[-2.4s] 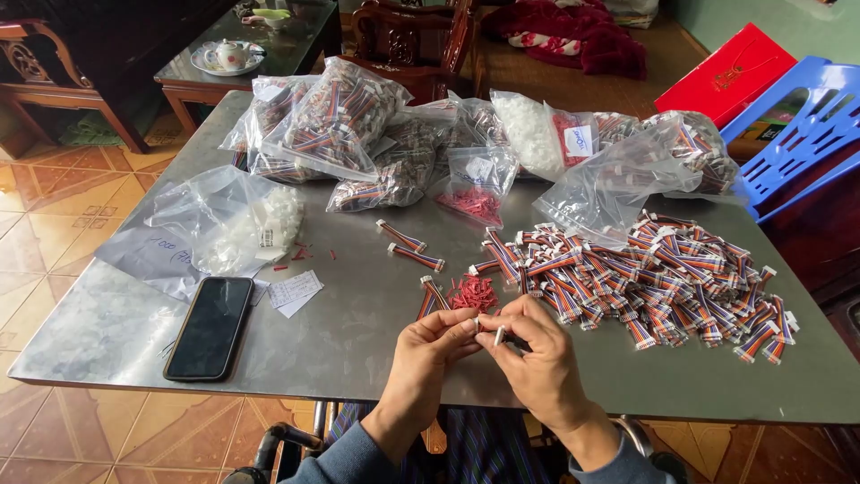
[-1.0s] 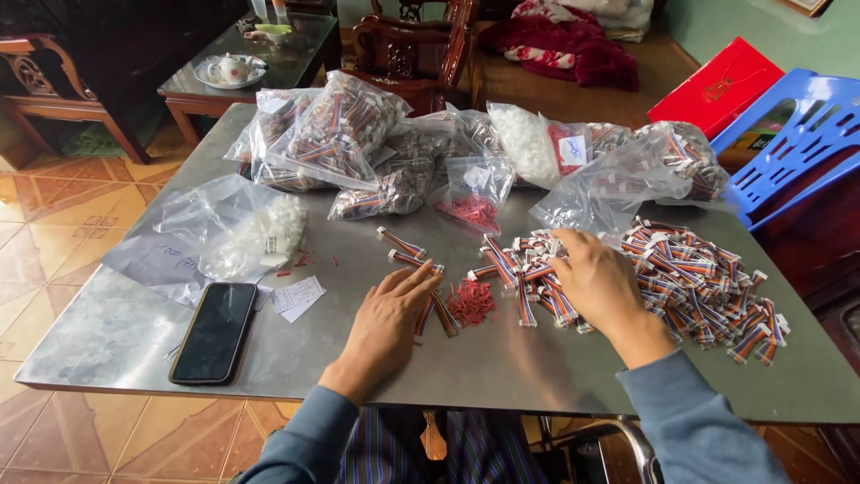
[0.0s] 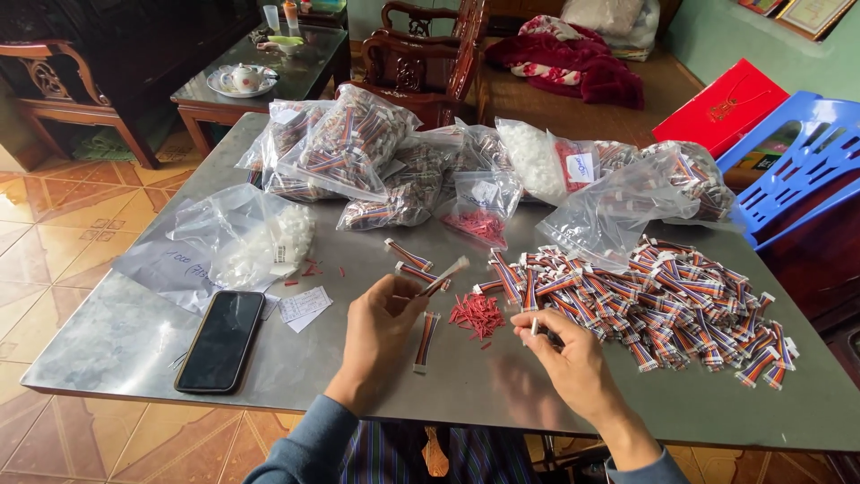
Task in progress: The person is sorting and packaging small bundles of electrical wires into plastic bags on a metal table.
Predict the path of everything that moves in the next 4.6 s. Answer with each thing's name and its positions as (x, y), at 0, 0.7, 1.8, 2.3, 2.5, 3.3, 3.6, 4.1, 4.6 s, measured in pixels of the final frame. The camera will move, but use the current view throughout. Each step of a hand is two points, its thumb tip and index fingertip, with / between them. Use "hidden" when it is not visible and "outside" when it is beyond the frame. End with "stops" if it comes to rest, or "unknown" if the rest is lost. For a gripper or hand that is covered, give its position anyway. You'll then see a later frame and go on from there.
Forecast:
striped ribbon cable with white connectors: (442, 278) (501, 339) (494, 337) (565, 280) hidden hidden hidden hidden hidden
striped ribbon cable with white connectors: (426, 340) (426, 340) (426, 340) (426, 340) (431, 318) (400, 301) (471, 291) (497, 336) (499, 328)
left hand: (423, 301)/(424, 302) (480, 332)/(483, 326) (488, 340)/(489, 335) (420, 365)/(399, 350) (419, 350)/(399, 342) (409, 300)/(415, 294) (436, 304)/(438, 299) (474, 332)/(477, 323) (478, 334)/(480, 327)
right hand: (526, 334)/(513, 327) (488, 346)/(492, 327) (499, 346)/(509, 367) (551, 289)/(566, 262) (498, 340)/(498, 337) (518, 341)/(506, 332) (523, 343)/(520, 318) (494, 342)/(486, 326) (505, 341)/(524, 362)

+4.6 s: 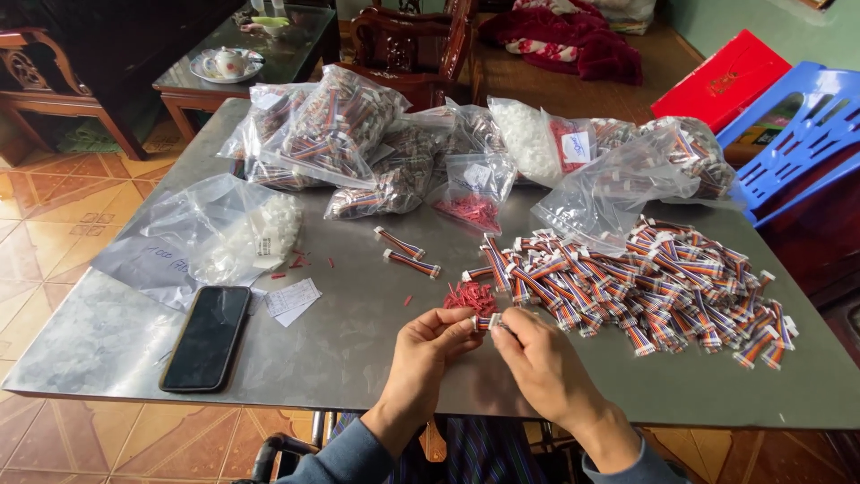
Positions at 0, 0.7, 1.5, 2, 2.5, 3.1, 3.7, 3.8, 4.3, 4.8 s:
striped ribbon cable with white connectors: (411, 262) (411, 262) (414, 275) (389, 296) (405, 255) (474, 313) (479, 315) (477, 312) (477, 310) (539, 267)
left hand: (470, 322)/(472, 315) (474, 325)/(475, 322) (407, 294)/(403, 271) (370, 291)/(377, 284) (388, 276)/(383, 270) (450, 309)/(456, 295) (459, 313)/(464, 304) (462, 315)/(466, 307) (473, 317)/(473, 311) (440, 299)/(428, 261)
right hand: (497, 330)/(517, 350) (487, 330)/(494, 352) (484, 312)/(479, 309) (470, 324)/(473, 324) (490, 299)/(486, 289) (494, 329)/(476, 299) (466, 336)/(462, 309) (491, 319)/(501, 340) (481, 321)/(490, 341) (547, 279)/(546, 276)

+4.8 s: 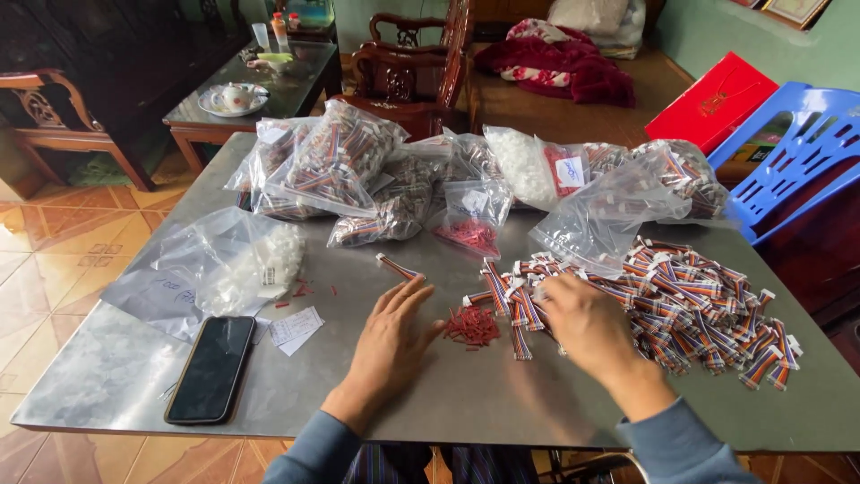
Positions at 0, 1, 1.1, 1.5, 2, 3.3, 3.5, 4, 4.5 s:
striped ribbon cable with white connectors: (399, 268) (375, 302) (379, 302) (393, 300) (467, 294) (497, 352) (497, 352) (496, 350) (513, 351)
left hand: (444, 326)/(431, 288) (346, 311)/(345, 286) (359, 313)/(357, 300) (370, 315)/(368, 312) (437, 315)/(436, 300) (485, 349)/(488, 341) (489, 354)/(490, 345) (489, 357)/(490, 349) (476, 335)/(487, 353)
right hand: (549, 303)/(548, 300) (412, 318)/(418, 316) (431, 310)/(433, 308) (542, 329)/(532, 325) (537, 340)/(536, 313) (506, 355)/(528, 380) (506, 357)/(523, 381) (500, 359)/(511, 376) (511, 354)/(520, 364)

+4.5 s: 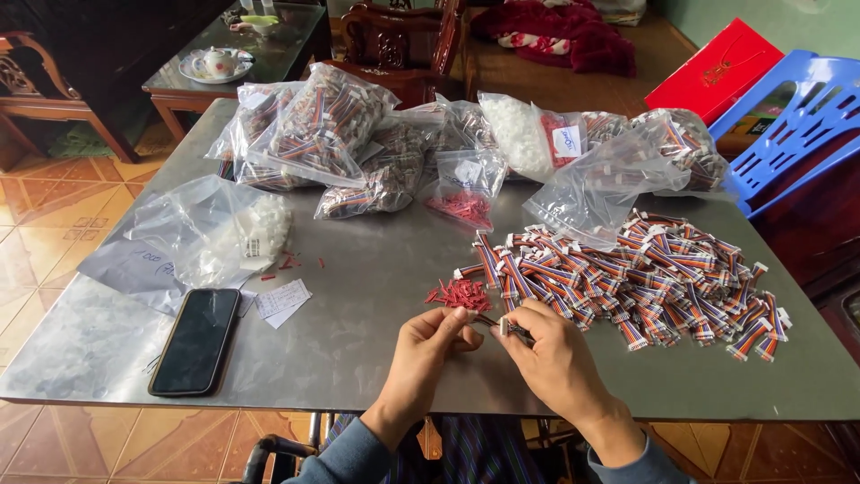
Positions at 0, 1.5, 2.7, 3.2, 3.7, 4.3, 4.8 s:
striped ribbon cable with white connectors: (500, 325) (562, 287) hidden hidden hidden hidden hidden
pile of small red plastic pieces: (461, 294) (485, 292) (406, 261) (363, 244) (348, 250) (350, 252) (326, 261)
empty clear zip bag: (602, 186) (602, 186) (602, 186) (602, 186) (602, 186) (632, 167) (480, 347)
left hand: (464, 310)/(475, 327) (469, 322)/(481, 311) (432, 323)/(426, 265) (410, 272)/(414, 238) (371, 283)/(371, 256) (361, 277)/(360, 246) (457, 231)/(394, 181)
right hand: (500, 328)/(508, 338) (554, 291)/(582, 324) (503, 313)/(495, 286) (425, 317)/(424, 297) (381, 306)/(390, 287) (651, 201)/(645, 205) (545, 386)/(538, 369)

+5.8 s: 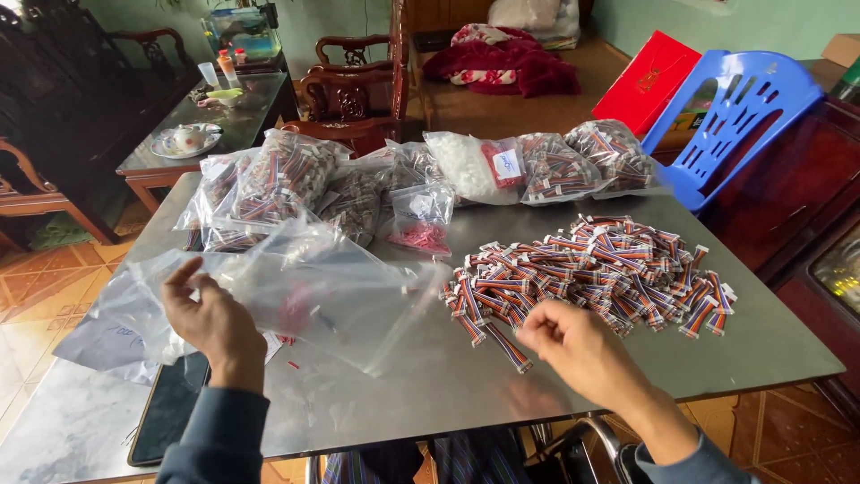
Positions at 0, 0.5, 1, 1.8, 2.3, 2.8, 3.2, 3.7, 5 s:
empty clear zip bag: (329, 293) (334, 310) stops
bunch of striped ribbon cables: hidden hidden (481, 296) (477, 285) (477, 285) (477, 279) (478, 279) (473, 280) (453, 274)
left hand: (199, 282)/(198, 262) (458, 346)/(446, 320) (475, 319)/(439, 297) (476, 286)/(462, 275) (485, 271)/(440, 260) (502, 282)/(444, 258) (487, 285)/(454, 267) (480, 278)/(453, 260) (475, 268)/(441, 262)
right hand: (530, 335)/(531, 346) (506, 353)/(519, 351) (499, 308)/(535, 259) (509, 302)/(513, 284) (497, 305)/(506, 290) (511, 303)/(517, 286) (496, 310)/(500, 294) (508, 298)/(509, 279) (475, 310)/(475, 309)

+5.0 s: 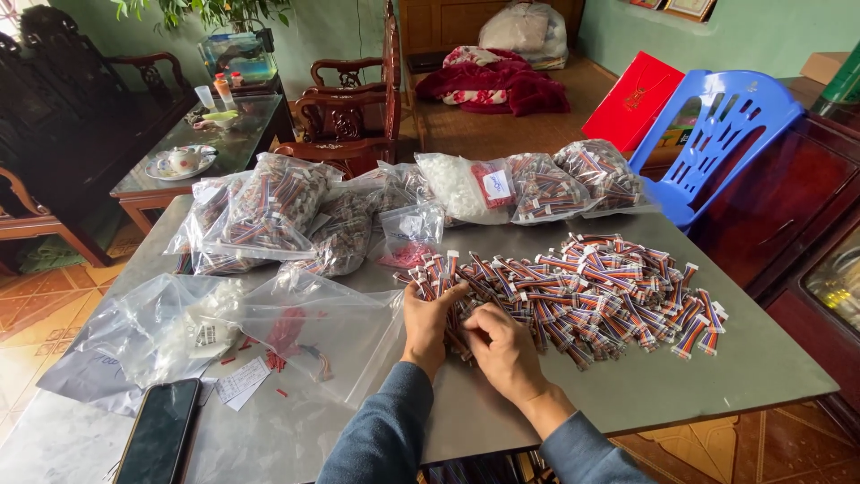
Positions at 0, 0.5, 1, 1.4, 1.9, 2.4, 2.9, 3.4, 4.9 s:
bunch of striped ribbon cables: (443, 293) (445, 291) (448, 293) (449, 296) (422, 269) (429, 282) (384, 273) (426, 298) (396, 309)
striped ribbon cable with white connectors: hidden hidden hidden hidden hidden hidden (445, 276) hidden (446, 258)
left hand: (465, 287)/(432, 281) (458, 284)/(440, 280) (463, 292)/(450, 278) (480, 285)/(458, 274) (448, 256)/(423, 249) (433, 259)/(424, 265) (404, 240)/(389, 247) (455, 302)/(439, 292) (417, 309)/(405, 301)
right hand: (466, 329)/(466, 329) (490, 316)/(497, 317) (497, 296)/(503, 297) (467, 320)/(467, 314) (488, 309)/(488, 292) (460, 326)/(466, 324) (500, 295)/(506, 299) (474, 308)/(467, 291) (460, 263)/(462, 269)

